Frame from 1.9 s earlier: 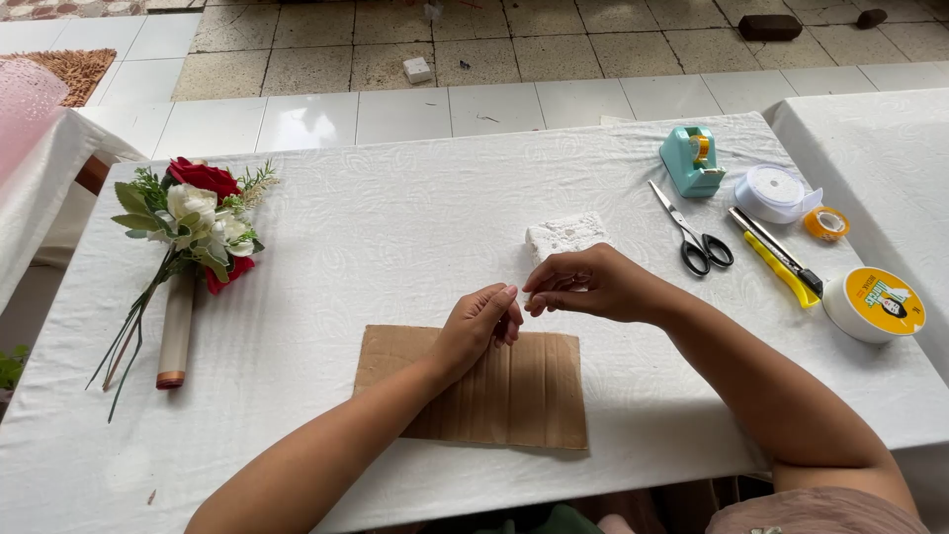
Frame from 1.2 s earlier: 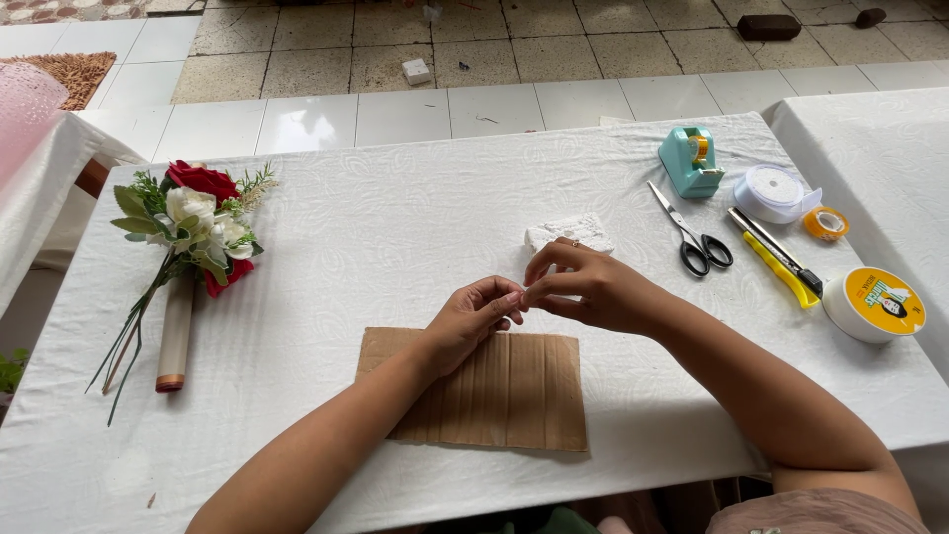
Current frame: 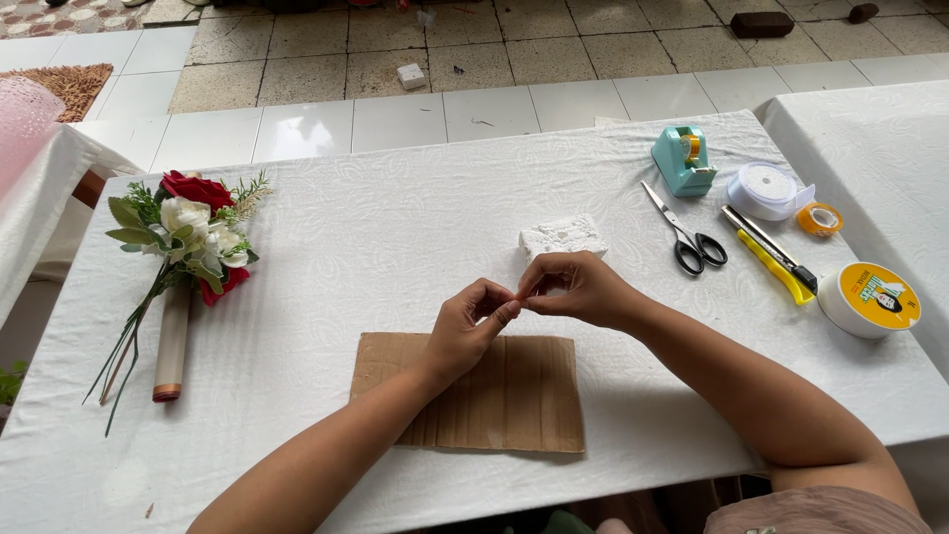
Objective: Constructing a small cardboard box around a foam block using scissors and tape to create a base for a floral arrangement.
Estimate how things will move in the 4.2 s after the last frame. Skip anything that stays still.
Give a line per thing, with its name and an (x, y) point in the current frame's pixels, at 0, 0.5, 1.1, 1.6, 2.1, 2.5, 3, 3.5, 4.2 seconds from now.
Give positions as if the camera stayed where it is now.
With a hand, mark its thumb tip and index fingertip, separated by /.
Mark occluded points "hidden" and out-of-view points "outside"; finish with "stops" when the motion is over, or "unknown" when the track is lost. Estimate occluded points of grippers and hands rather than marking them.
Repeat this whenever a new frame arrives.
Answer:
brown corrugated cardboard sheet: (469, 393) (469, 393) (469, 393) (469, 393) (469, 393) (469, 393) (463, 401) (464, 421) (494, 284)
black-handled scissors: (684, 234) (684, 234) (684, 234) (684, 234) (684, 234) (684, 234) (688, 226) (643, 212) (606, 271)
left hand: (520, 304)/(515, 303) (515, 298)/(513, 304) (517, 299)/(518, 296) (504, 303)/(501, 266) (494, 312)/(501, 276) (505, 327)/(513, 292) (533, 379)/(528, 328) (514, 434)/(536, 325) (439, 229)/(438, 223)
right hand: (524, 308)/(518, 297) (521, 299)/(519, 288) (518, 304)/(516, 304) (528, 290)/(533, 289) (553, 370)/(553, 382) (653, 203)/(652, 178) (697, 257)/(695, 223) (665, 253)/(651, 199) (580, 312)/(579, 268)

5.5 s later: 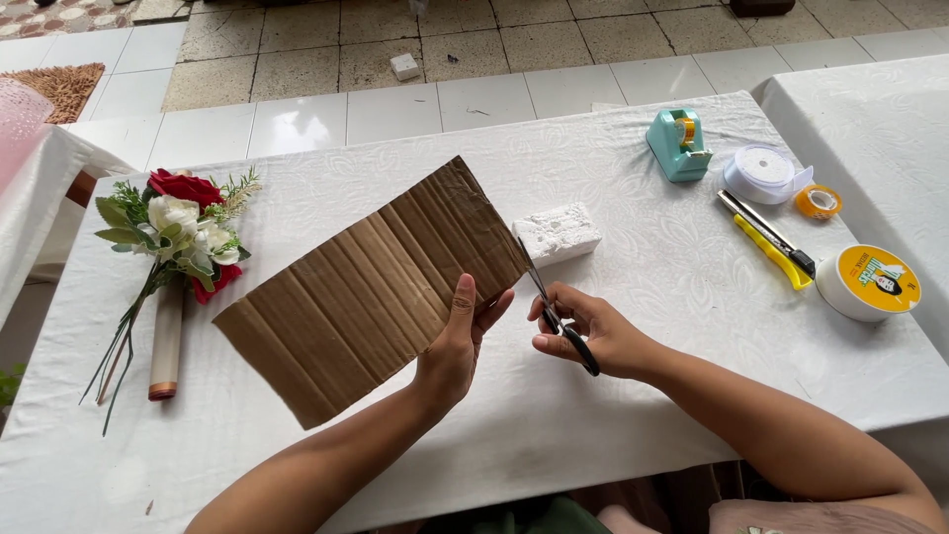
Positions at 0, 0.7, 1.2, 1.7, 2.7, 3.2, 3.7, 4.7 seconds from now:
brown corrugated cardboard sheet: (374, 291) (364, 301) (369, 305) (366, 306) (368, 317) (377, 321) (378, 323) (396, 331)
left hand: (471, 279)/(470, 250) (468, 281)/(475, 249) (473, 283)/(480, 252) (471, 281)/(483, 251) (484, 294)/(499, 269) (492, 298)/(505, 274) (498, 305)/(491, 272) (516, 322)/(523, 303)

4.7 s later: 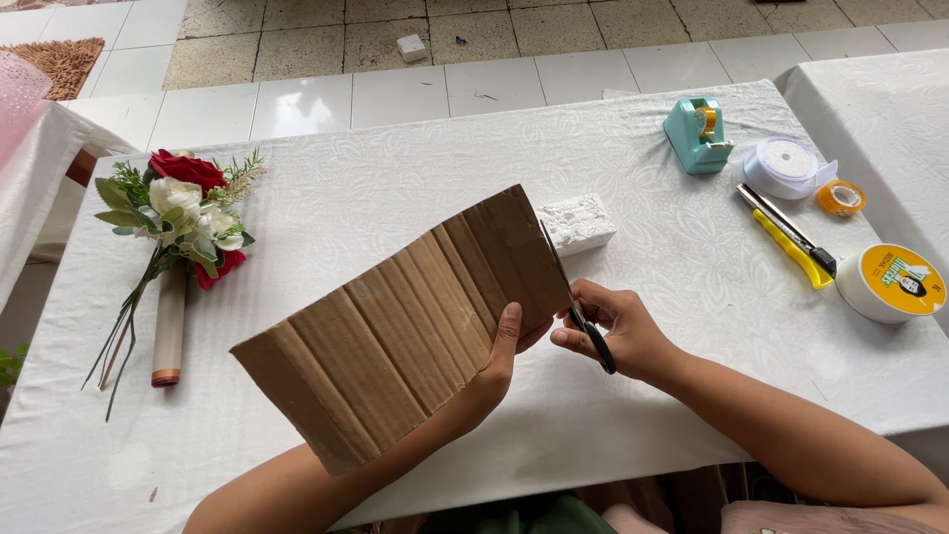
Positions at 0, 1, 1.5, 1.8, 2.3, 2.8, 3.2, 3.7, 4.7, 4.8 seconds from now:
brown corrugated cardboard sheet: (406, 326) (446, 277) (549, 366) (533, 379) (475, 401) (480, 400) (482, 405) (486, 405) stops
black-handled scissors: (575, 307) (615, 299) (662, 296) (651, 318) (620, 338) (613, 344) stops
left hand: (529, 318)/(535, 298) (501, 293)/(536, 310) (398, 239)/(477, 346) (541, 308)/(532, 277) (526, 339)/(524, 328) (535, 320)/(528, 318) (542, 318)/(535, 319) stops
right hand: (550, 337)/(558, 318) (602, 340)/(603, 330) (647, 330)/(654, 328) (618, 340)/(630, 336) (609, 384)/(599, 350) (594, 387)/(598, 352) (591, 391)/(582, 351) (589, 382)/(575, 349) (595, 389)/(598, 357) (592, 387)/(596, 359)

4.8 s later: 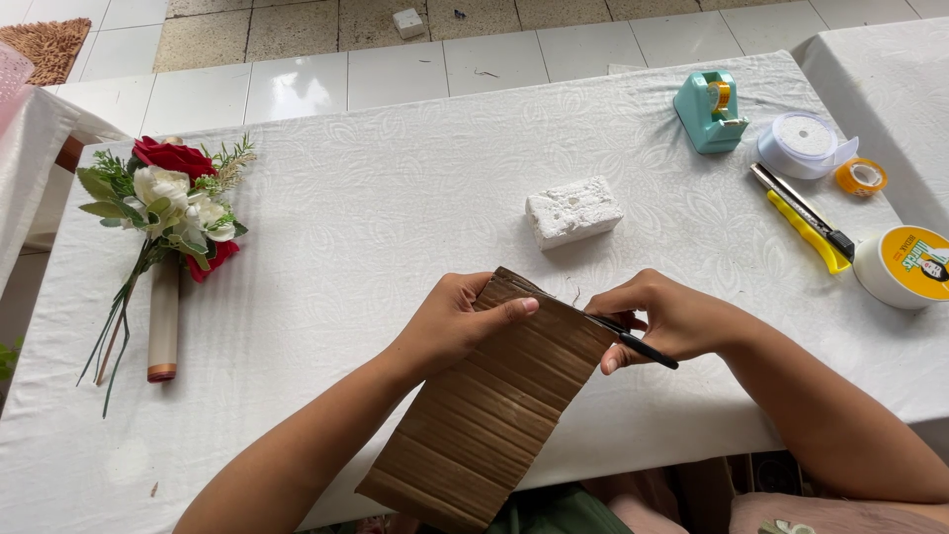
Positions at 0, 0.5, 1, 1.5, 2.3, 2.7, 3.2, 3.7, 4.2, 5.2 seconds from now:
brown corrugated cardboard sheet: (488, 403) (481, 401) (489, 413) (485, 412) (487, 420) (495, 416) (493, 419) (494, 421) (493, 421) (391, 298)
black-handled scissors: (617, 332) (609, 328) (593, 330) (585, 329) (580, 328) (586, 327) (582, 326) (579, 328) (579, 327) (659, 223)
left hand: (542, 305)/(531, 314) (535, 303)/(527, 309) (555, 323)/(542, 331) (552, 324)/(544, 328) (559, 334)/(548, 338) (527, 297)/(537, 315) (523, 293)/(540, 312) (531, 298)/(546, 318) (528, 300)/(543, 317) (412, 218)/(413, 184)
right hand: (595, 379)/(599, 349) (587, 365)/(603, 345) (586, 388)/(604, 353) (575, 379)/(599, 353) (577, 387)/(589, 347) (578, 381)/(588, 346) (574, 372)/(583, 345) (571, 377)/(579, 348) (572, 370)/(569, 342) (628, 267)/(648, 192)

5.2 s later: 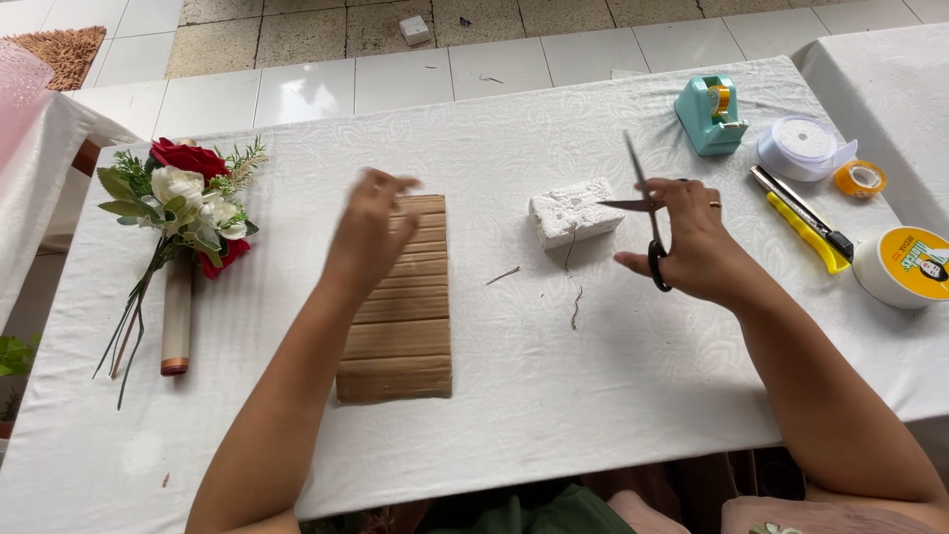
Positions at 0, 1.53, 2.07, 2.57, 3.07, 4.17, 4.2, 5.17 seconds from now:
brown corrugated cardboard sheet: (396, 300) (396, 300) (396, 300) (396, 300) (396, 300) (405, 252) (402, 237) (458, 247)
black-handled scissors: (652, 220) (679, 209) stops
white foam block: (574, 214) (574, 214) (574, 214) (574, 214) (574, 214) (563, 195) (567, 193) (582, 289)
curly cardboard sliver: (575, 307) (573, 311) (550, 313) (534, 314) hidden hidden hidden hidden
left hand: (415, 216)/(416, 183) (510, 272)/(514, 268) (546, 296)/(548, 289) (543, 317)/(540, 300) outside/(290, 497) (394, 276)/(368, 240) (393, 265)/(382, 240) (507, 302)/(520, 290)
right hand: (624, 264)/(643, 192) (577, 309)/(577, 305) (560, 304)/(562, 307) (570, 294)/(558, 294) (610, 236)/(599, 221) (575, 242)/(588, 175) (578, 242)/(592, 174) (587, 345)/(589, 253)

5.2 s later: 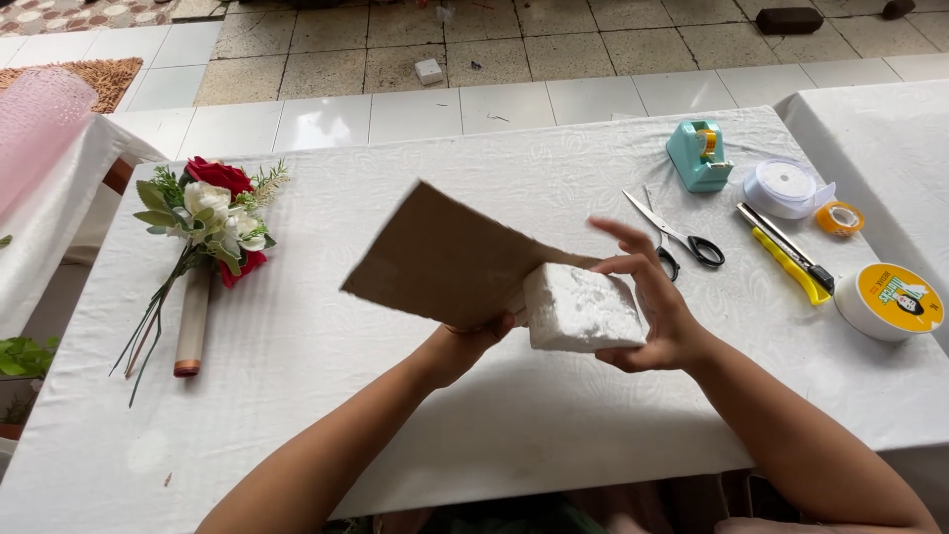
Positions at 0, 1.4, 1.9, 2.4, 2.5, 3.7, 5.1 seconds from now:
brown corrugated cardboard sheet: (467, 267) (517, 323) (531, 288) (552, 282) (550, 304) (541, 300) (545, 326)
white foam block: (583, 309) (555, 316) (555, 349) (581, 334) (596, 317) (581, 296) (588, 332)
left hand: (511, 322)/(524, 311) (548, 420)/(521, 274) (536, 448)/(522, 282) (544, 430)/(543, 310) (541, 424)/(543, 305) (487, 355)/(543, 288) (569, 417)/(550, 326)
right hand: (586, 361)/(590, 275) (572, 359)/(572, 249) (560, 355)/(570, 361) (586, 354)/(600, 349) (594, 338)/(617, 322) (581, 354)/(588, 283) (580, 410)/(593, 293)

